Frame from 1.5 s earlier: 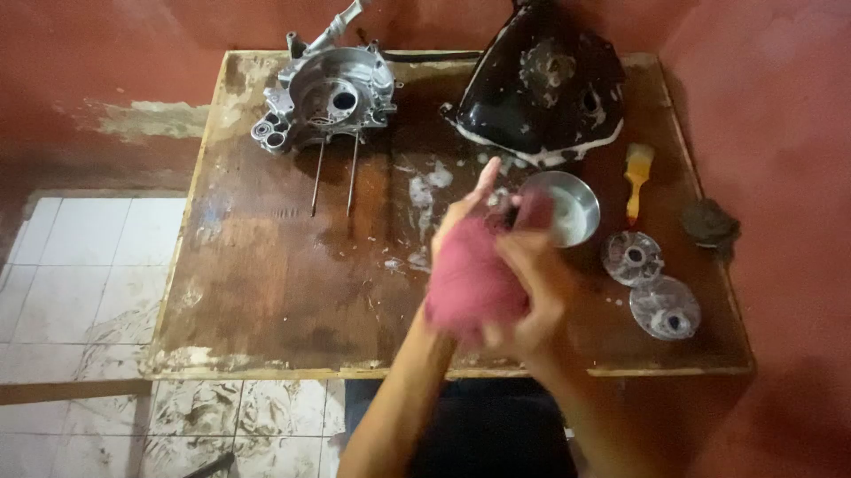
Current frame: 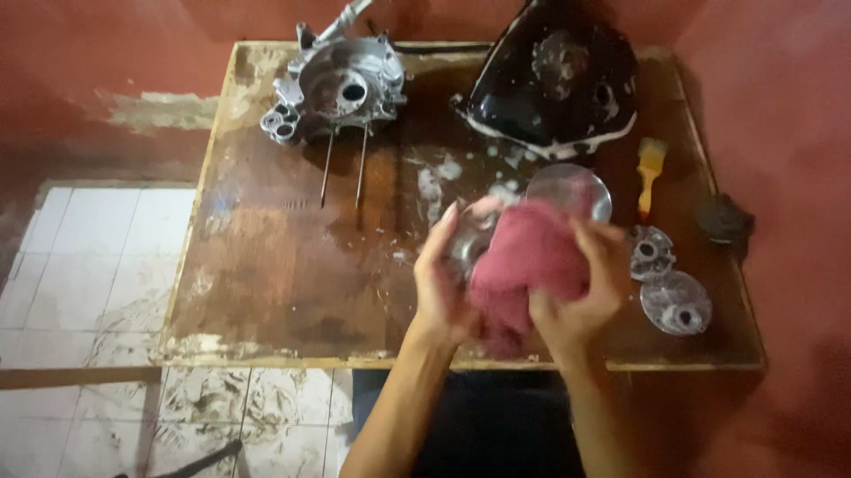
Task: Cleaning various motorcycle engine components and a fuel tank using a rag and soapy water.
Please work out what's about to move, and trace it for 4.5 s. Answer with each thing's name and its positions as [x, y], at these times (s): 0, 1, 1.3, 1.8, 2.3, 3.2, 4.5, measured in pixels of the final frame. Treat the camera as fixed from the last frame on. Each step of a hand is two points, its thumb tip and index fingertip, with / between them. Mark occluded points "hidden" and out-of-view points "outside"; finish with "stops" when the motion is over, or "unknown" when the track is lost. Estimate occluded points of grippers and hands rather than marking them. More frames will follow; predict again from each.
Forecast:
pink rag: [527, 272] [500, 312] [499, 314] [544, 284] [525, 310] [542, 289] [507, 320]
small notched metal plate: [471, 247] [477, 240] [492, 235] hidden hidden [488, 269] [480, 235]
left hand: [445, 208]/[490, 206] [447, 192]/[470, 177] [466, 196]/[487, 159] [459, 190]/[520, 170] [492, 206]/[536, 224] [470, 237]/[510, 184] [441, 200]/[480, 194]
right hand: [506, 296]/[542, 233] [514, 322]/[543, 264] [516, 322]/[535, 267] [524, 321]/[551, 251] [523, 313]/[541, 259] [522, 322]/[565, 258] [520, 335]/[546, 258]

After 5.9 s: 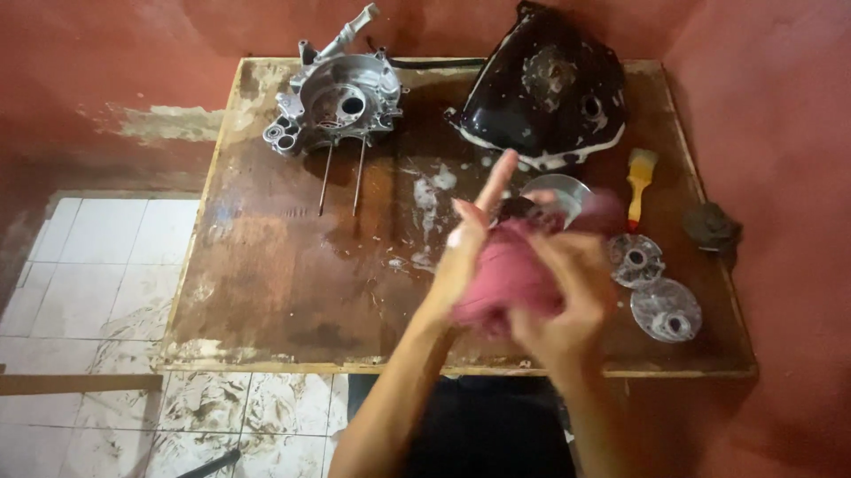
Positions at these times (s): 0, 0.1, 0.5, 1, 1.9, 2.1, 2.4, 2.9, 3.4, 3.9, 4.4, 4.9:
pink rag: [508, 276] [499, 295] [533, 265] [488, 317] [494, 308] [502, 286] [492, 285] [526, 263] [501, 280] [571, 267] [496, 314] [487, 329]
small notched metal plate: [513, 215] [499, 223] [486, 236] [484, 234] [496, 231] [494, 214] [480, 217] [477, 253] [451, 213] [481, 237] [467, 231] [477, 239]
left hand: [466, 202]/[506, 155] [436, 198]/[497, 154] [433, 218]/[482, 162] [410, 198]/[481, 159] [414, 233]/[509, 175] [427, 221]/[488, 163] [428, 199]/[476, 169] [462, 224]/[496, 207] [475, 205]/[466, 190] [430, 193]/[481, 177] [412, 202]/[459, 170] [440, 209]/[466, 181]
right hand: [517, 278]/[534, 235] [516, 285]/[530, 242] [524, 279]/[541, 227] [502, 316]/[516, 266] [506, 338]/[526, 263] [496, 311]/[527, 255] [495, 295]/[523, 245] [520, 275]/[542, 234] [467, 344]/[551, 244] [535, 263]/[552, 236] [483, 308]/[510, 259] [483, 320]/[496, 281]

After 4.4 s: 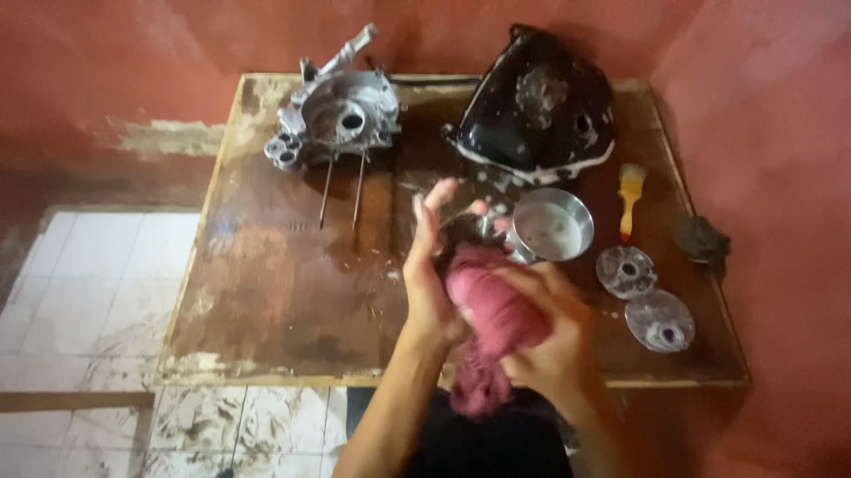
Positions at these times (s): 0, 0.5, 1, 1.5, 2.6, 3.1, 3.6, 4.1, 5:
pink rag: [495, 316] [486, 330] [499, 314] [529, 319] [518, 297] [530, 286] [485, 331] [582, 267] [594, 277]
small notched metal plate: [465, 236] [475, 243] [479, 235] [476, 247] hidden [472, 268] [484, 254] [449, 240] [437, 242]
left hand: [412, 208]/[457, 179] [440, 214]/[464, 188] [430, 203]/[475, 187] [437, 217]/[486, 220] [427, 226]/[503, 197] [429, 225]/[509, 210] [411, 226]/[509, 227] [397, 213]/[456, 187] [443, 226]/[436, 202]
right hand: [481, 311]/[507, 262] [482, 322]/[494, 284] [486, 321]/[511, 267] [490, 312]/[495, 287] [524, 284]/[551, 258] [520, 281]/[550, 247] [513, 307]/[509, 315] [619, 259]/[602, 224] [559, 289]/[572, 262]

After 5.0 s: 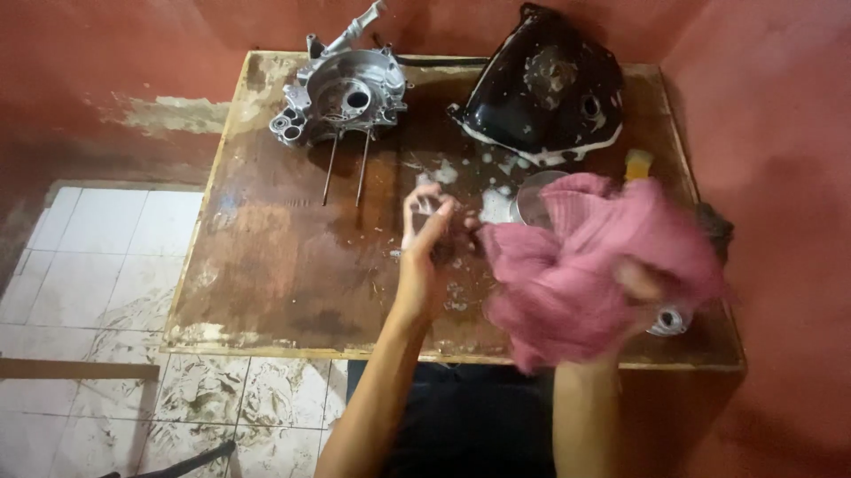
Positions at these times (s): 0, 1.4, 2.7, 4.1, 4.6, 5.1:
pink rag: [596, 266] [509, 262] [491, 268] [551, 226] [510, 265] [554, 224]
small notched metal plate: [439, 226] [456, 201] [479, 210] [481, 250] [478, 239] [476, 227]
left hand: [445, 210]/[439, 185] [476, 200]/[481, 180] [434, 195]/[484, 156] [464, 213]/[492, 255] [446, 191]/[497, 170] [442, 186]/[485, 157]
right hand: [560, 277]/[573, 251] [514, 254]/[593, 213] [467, 283]/[514, 232] [506, 236]/[570, 194] [484, 266]/[530, 218] [508, 235]/[561, 194]

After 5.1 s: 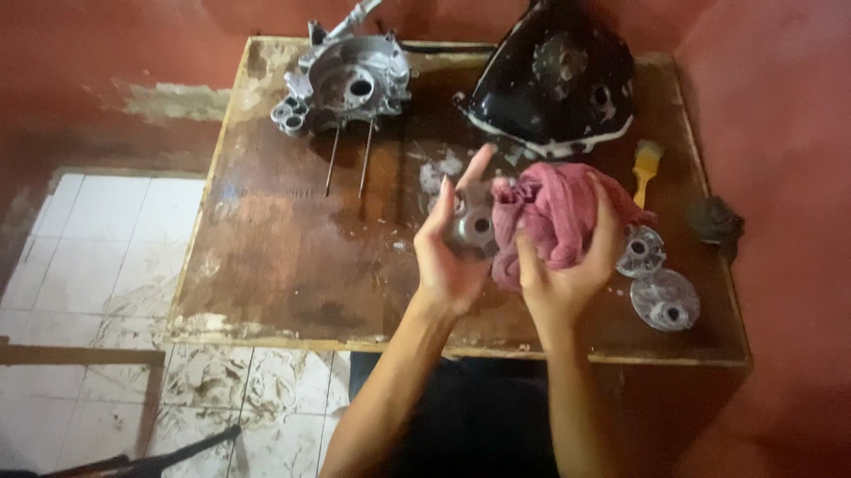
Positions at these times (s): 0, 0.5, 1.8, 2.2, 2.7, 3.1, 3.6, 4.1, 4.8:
pink rag: [556, 220] [506, 280] [536, 223] [521, 252] [535, 237] [509, 279] [489, 307] [451, 317] [505, 302]
small notched metal plate: [476, 223] [463, 225] hidden hidden hidden [493, 226] [337, 260] [262, 275] [241, 283]
left hand: [441, 181]/[486, 151] [418, 179]/[474, 153] [457, 219]/[502, 186] [435, 216]/[518, 171] [454, 232]/[502, 195] [456, 216]/[511, 193] [325, 251]/[332, 236] [249, 267]/[238, 271] [361, 260]/[357, 240]
right hand: [509, 232]/[564, 190] [473, 290]/[518, 238] [497, 235]/[549, 194] [495, 258]/[553, 214] [499, 248]/[547, 213] [494, 279]/[547, 236] [480, 313]/[488, 270] [441, 325]/[446, 277] [495, 314]/[520, 273]

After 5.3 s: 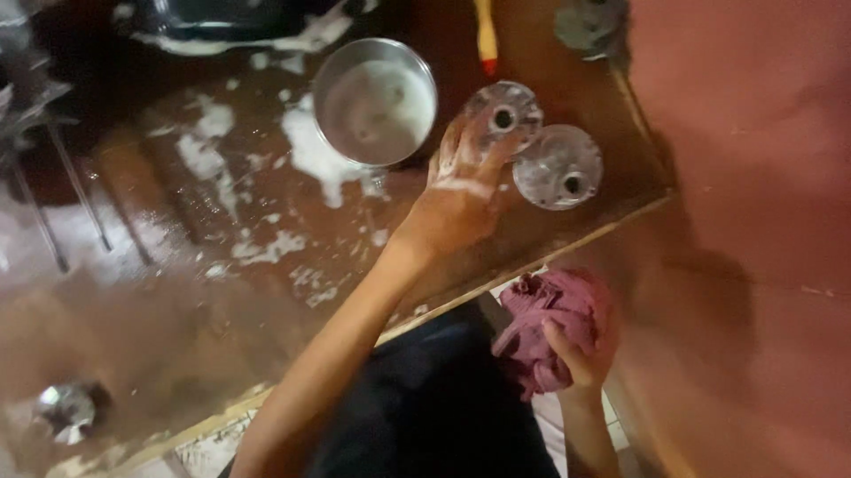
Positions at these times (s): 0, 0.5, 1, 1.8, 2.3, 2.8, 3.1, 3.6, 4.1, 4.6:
pink rag: [551, 329] [569, 306] [512, 279] [234, 415] [207, 389] [220, 404] [261, 388] [248, 420] [241, 465] [233, 436]
round finned metal pulley disc: [503, 119] [507, 111] [386, 207] [215, 322] [214, 330] [210, 365] [202, 353] [179, 358] [195, 370] [194, 269]
left hand: [503, 196]/[519, 140] [532, 157]/[532, 88] [308, 156]/[404, 126] [109, 364]/[142, 257] [108, 344]/[150, 236] [70, 390]/[120, 262] [50, 395]/[88, 276] [11, 433]/[70, 281] [53, 416]/[84, 301] [118, 313]/[196, 220]
right hand: [548, 328]/[581, 280] [566, 306]/[604, 264] [507, 275]/[535, 214] [252, 423]/[186, 388] [230, 415]/[155, 397] [225, 429]/[142, 395] [247, 412]/[201, 362] [242, 459]/[220, 387] outside/[194, 425] outside/[218, 381]

